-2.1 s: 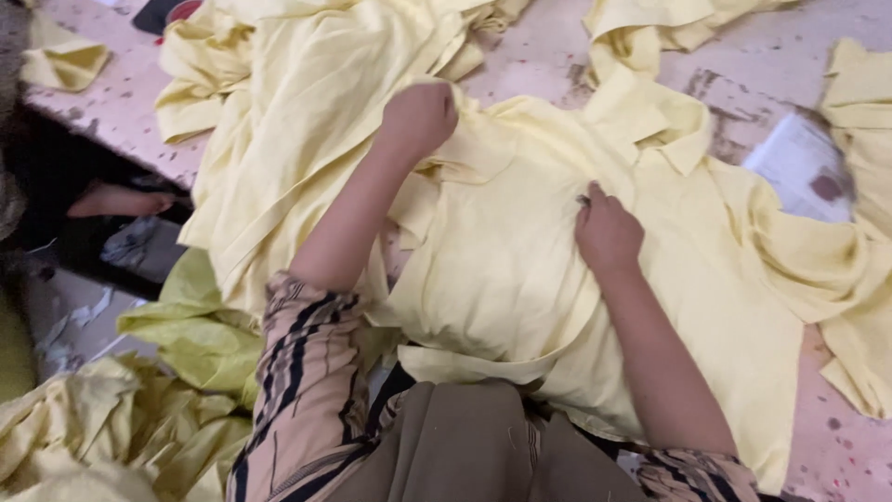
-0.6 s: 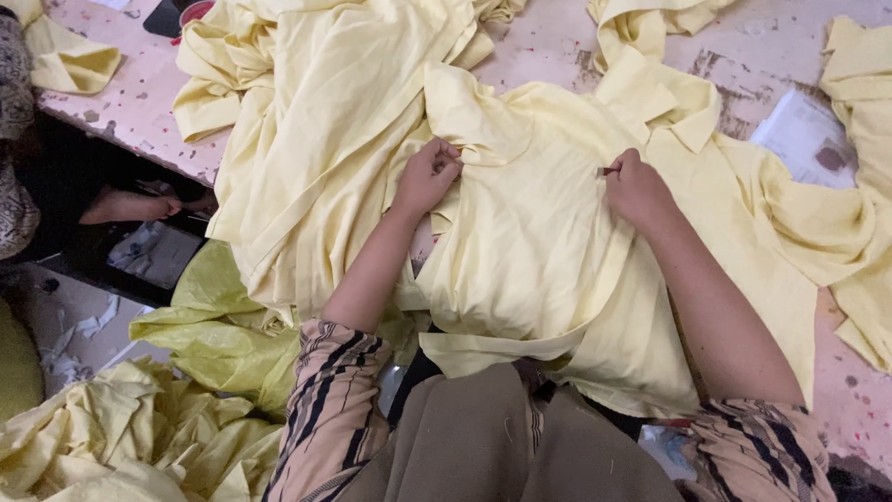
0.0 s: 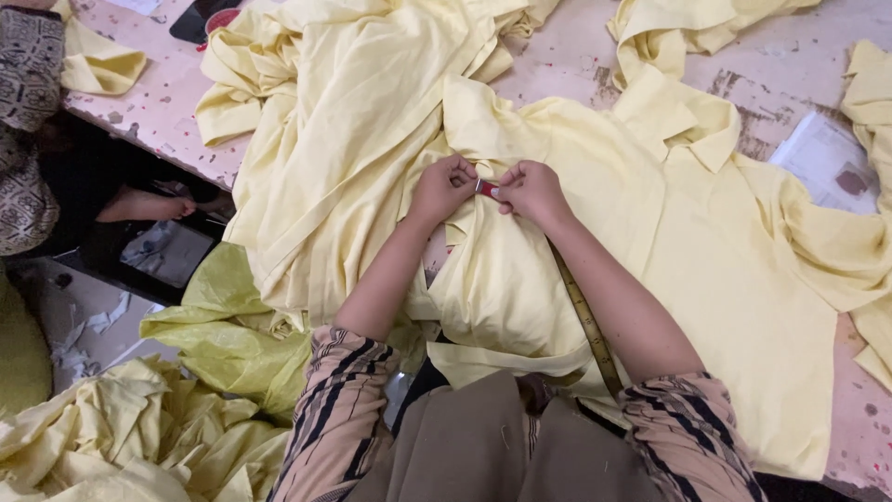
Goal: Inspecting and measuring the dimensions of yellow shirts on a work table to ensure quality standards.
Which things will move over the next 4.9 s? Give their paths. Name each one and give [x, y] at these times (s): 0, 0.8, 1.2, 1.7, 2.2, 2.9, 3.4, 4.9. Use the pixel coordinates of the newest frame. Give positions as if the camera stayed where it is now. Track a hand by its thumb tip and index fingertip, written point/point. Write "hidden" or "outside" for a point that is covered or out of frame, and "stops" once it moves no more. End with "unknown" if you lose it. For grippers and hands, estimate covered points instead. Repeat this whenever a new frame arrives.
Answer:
yellow collared shirt: [627, 244] [627, 244] [627, 244] [627, 244] [627, 244] [627, 244] [628, 263] [636, 264]
multicolored measuring tape: [564, 279] [597, 251] [659, 248] [660, 248] [655, 251] [693, 339] [697, 325] [617, 191]
left hand: [477, 184]/[474, 176] [480, 191]/[480, 182] [483, 190]/[482, 182] [486, 187]/[485, 176] [490, 186]/[487, 178] [657, 242]/[663, 220] [616, 313]/[612, 301] [597, 285]/[595, 265]
right hand: [500, 194]/[502, 185] [565, 213]/[571, 204] [782, 294]/[792, 286] [881, 331]/[890, 323] [864, 330]/[873, 322] [670, 227]/[655, 237] [672, 197]/[691, 202] [615, 198]/[630, 200]

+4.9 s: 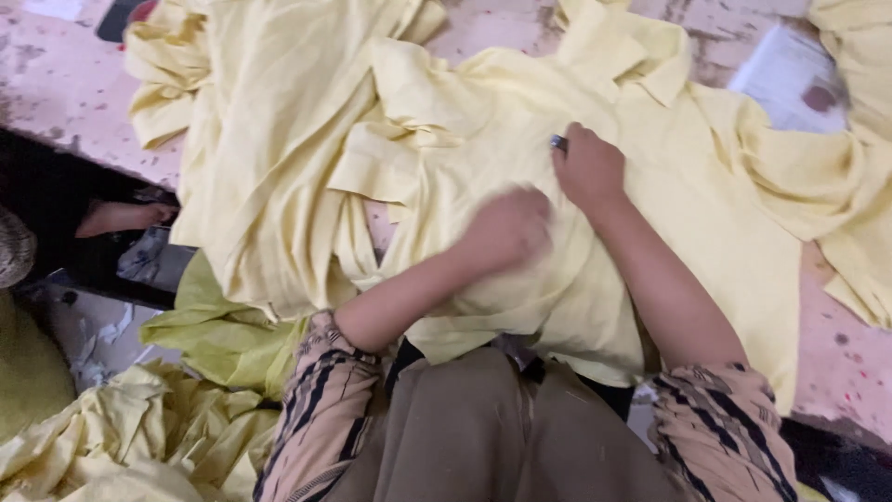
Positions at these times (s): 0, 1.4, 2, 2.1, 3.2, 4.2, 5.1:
multicolored measuring tape: [557, 142] [516, 245] [515, 244] [518, 249] [600, 200] [665, 259] [631, 307]
left hand: [538, 243]/[537, 222] [411, 155]/[403, 145] [411, 155]/[407, 145] [413, 154]/[411, 145] [422, 156]/[423, 150] [578, 207]/[590, 200] [609, 227]/[609, 225]
right hand: [555, 150]/[572, 149] [429, 158]/[422, 147] [431, 162]/[443, 146] [447, 170]/[457, 155] [819, 252]/[828, 251] [783, 245]/[797, 251] [814, 250]/[865, 224]

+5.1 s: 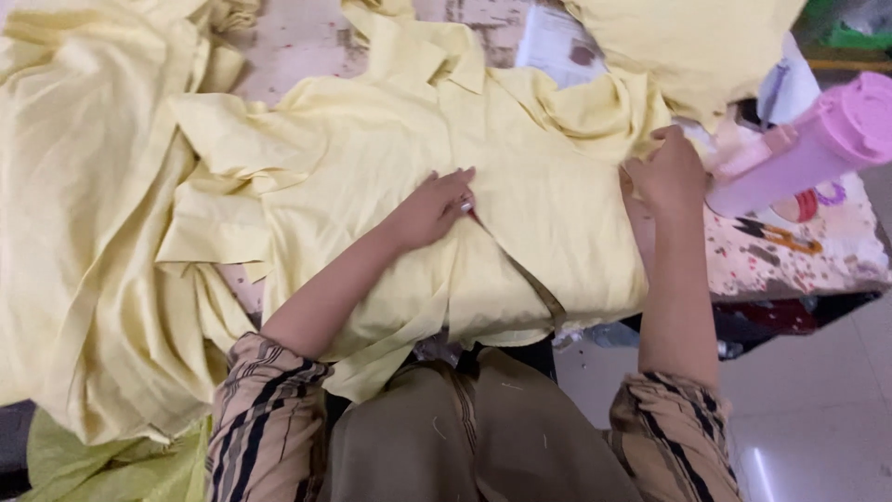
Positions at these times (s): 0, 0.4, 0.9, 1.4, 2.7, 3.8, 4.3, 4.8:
multicolored measuring tape: [516, 265] [455, 192] [408, 191] [390, 239] [444, 183] [442, 183] [413, 193] [563, 257]
left hand: [470, 204]/[470, 202] [373, 206]/[375, 178] [259, 205]/[257, 201] [249, 204]/[236, 196] [262, 195]/[258, 188] [261, 199]/[258, 192] [258, 208]/[260, 184] [347, 157]/[315, 127]
right hand: [622, 166]/[644, 135] [458, 197]/[449, 197] [416, 201]/[422, 187] [289, 194]/[286, 184] [630, 173]/[627, 168] [610, 171]/[613, 170] [576, 208]/[586, 167] [511, 104]/[532, 84]

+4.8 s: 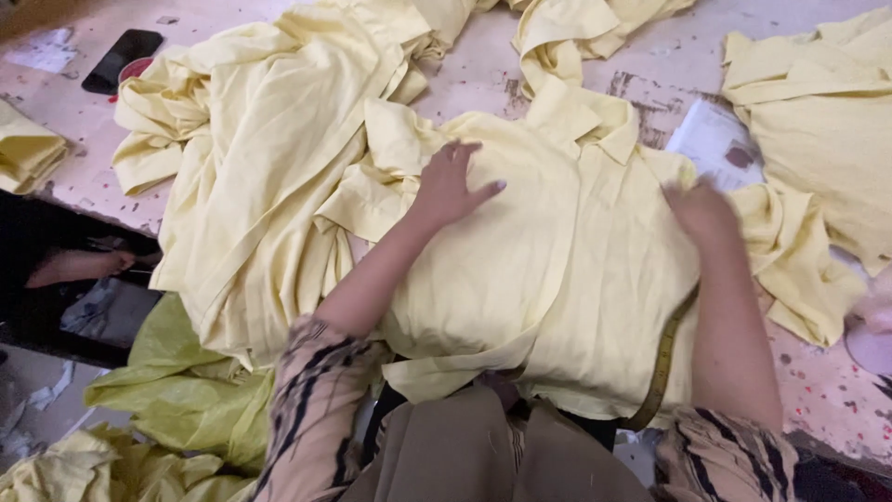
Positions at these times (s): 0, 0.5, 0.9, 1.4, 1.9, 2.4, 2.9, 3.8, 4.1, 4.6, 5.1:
yellow collared shirt: [557, 251] [385, 241] [352, 69] [259, 188] stops
yellow collared shirt: [822, 125] [822, 125] [822, 125] [891, 119] [538, 236] [615, 166] [579, 218] [590, 213] [575, 212] [565, 241] [540, 262]
multicolored measuring tape: [666, 349] [564, 302] [630, 323] [646, 335] [665, 351] [709, 279] [651, 278] outside [789, 349] [687, 280] [615, 232]
left hand: [504, 189]/[484, 155] [303, 139]/[259, 114] [368, 59]/outside [522, 159]/[526, 119] [468, 167]/[469, 142] [385, 185]/[388, 158] [466, 214]/[482, 204] [440, 98]/[427, 65] [446, 55]/[418, 6] [552, 300]/[561, 251] [535, 330]/[543, 286]
right hand: [662, 185]/[688, 172] [521, 199]/[512, 219] [640, 160]/[642, 143] [737, 163]/[730, 158] [607, 217]/[635, 172] [763, 130]/[787, 92] [638, 287]/[652, 263] outside [879, 115]/outside [738, 285]/[751, 266] [617, 227]/[627, 210]

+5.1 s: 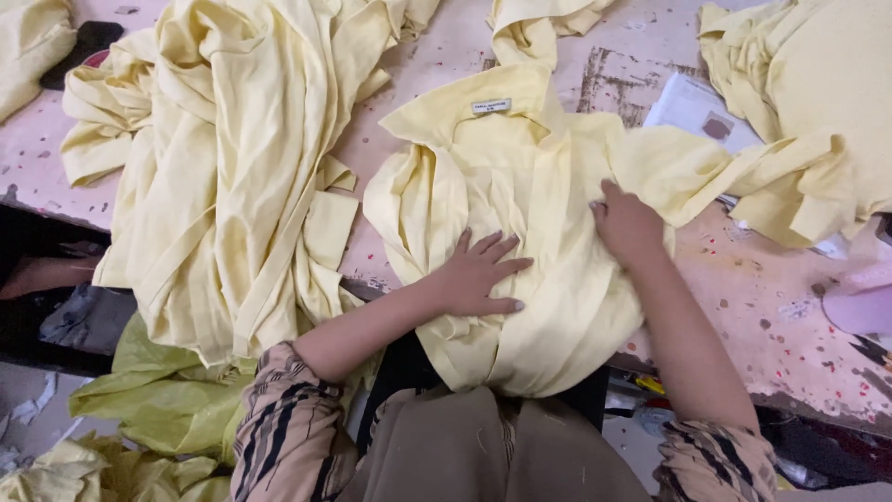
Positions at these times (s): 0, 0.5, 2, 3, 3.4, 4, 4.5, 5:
yellow collared shirt: [523, 237] [523, 238] [520, 244] [533, 253] [523, 249] [535, 202] [519, 201] [532, 216]
multicolored measuring tape: [596, 206] [619, 200] [600, 169] [662, 311] [752, 308] [656, 269] [688, 276] [721, 284]
left hand: [522, 307]/[528, 263] [397, 216]/[390, 193] [426, 184]/[410, 171] [438, 237]/[416, 218] [345, 110]/[346, 102] [464, 260]/[474, 230] [560, 239]/[540, 242] [515, 222]/[501, 228]
right hand: [598, 201]/[608, 184] [615, 199]/[619, 197] [587, 174]/[605, 166] [669, 177]/[676, 161] [740, 172]/[742, 168] [650, 262]/[665, 252] [651, 241]/[651, 249] [713, 264]/[718, 264]

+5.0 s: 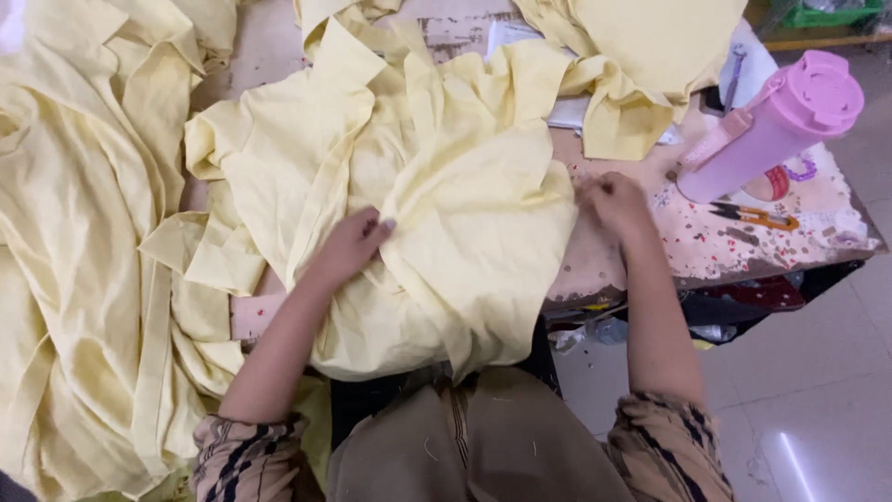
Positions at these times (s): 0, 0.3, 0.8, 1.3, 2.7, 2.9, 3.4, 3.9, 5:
yellow collared shirt: [404, 209] [397, 214] [421, 206] [416, 213] [419, 194] [418, 197] [417, 198] [424, 206] [409, 223]
multicolored measuring tape: [589, 208] [606, 206] [545, 147] [489, 94] [399, 161] [406, 168] [412, 162] [408, 170] [529, 207]
left hand: [389, 221]/[380, 232] [383, 250]/[370, 254] [414, 284]/[408, 243] [338, 303]/[329, 284] [359, 288]/[363, 283] [287, 268]/[283, 273] [306, 281]/[303, 271] [248, 287]/[215, 257] [353, 152]/[364, 134]
right hand: [576, 192]/[583, 190] [590, 209]/[599, 208] [568, 116]/[583, 90] [477, 111]/[482, 101] [393, 168]/[392, 150] [394, 169]/[393, 149] [401, 168]/[398, 150] [401, 172]/[394, 156] [423, 121]/[415, 98]

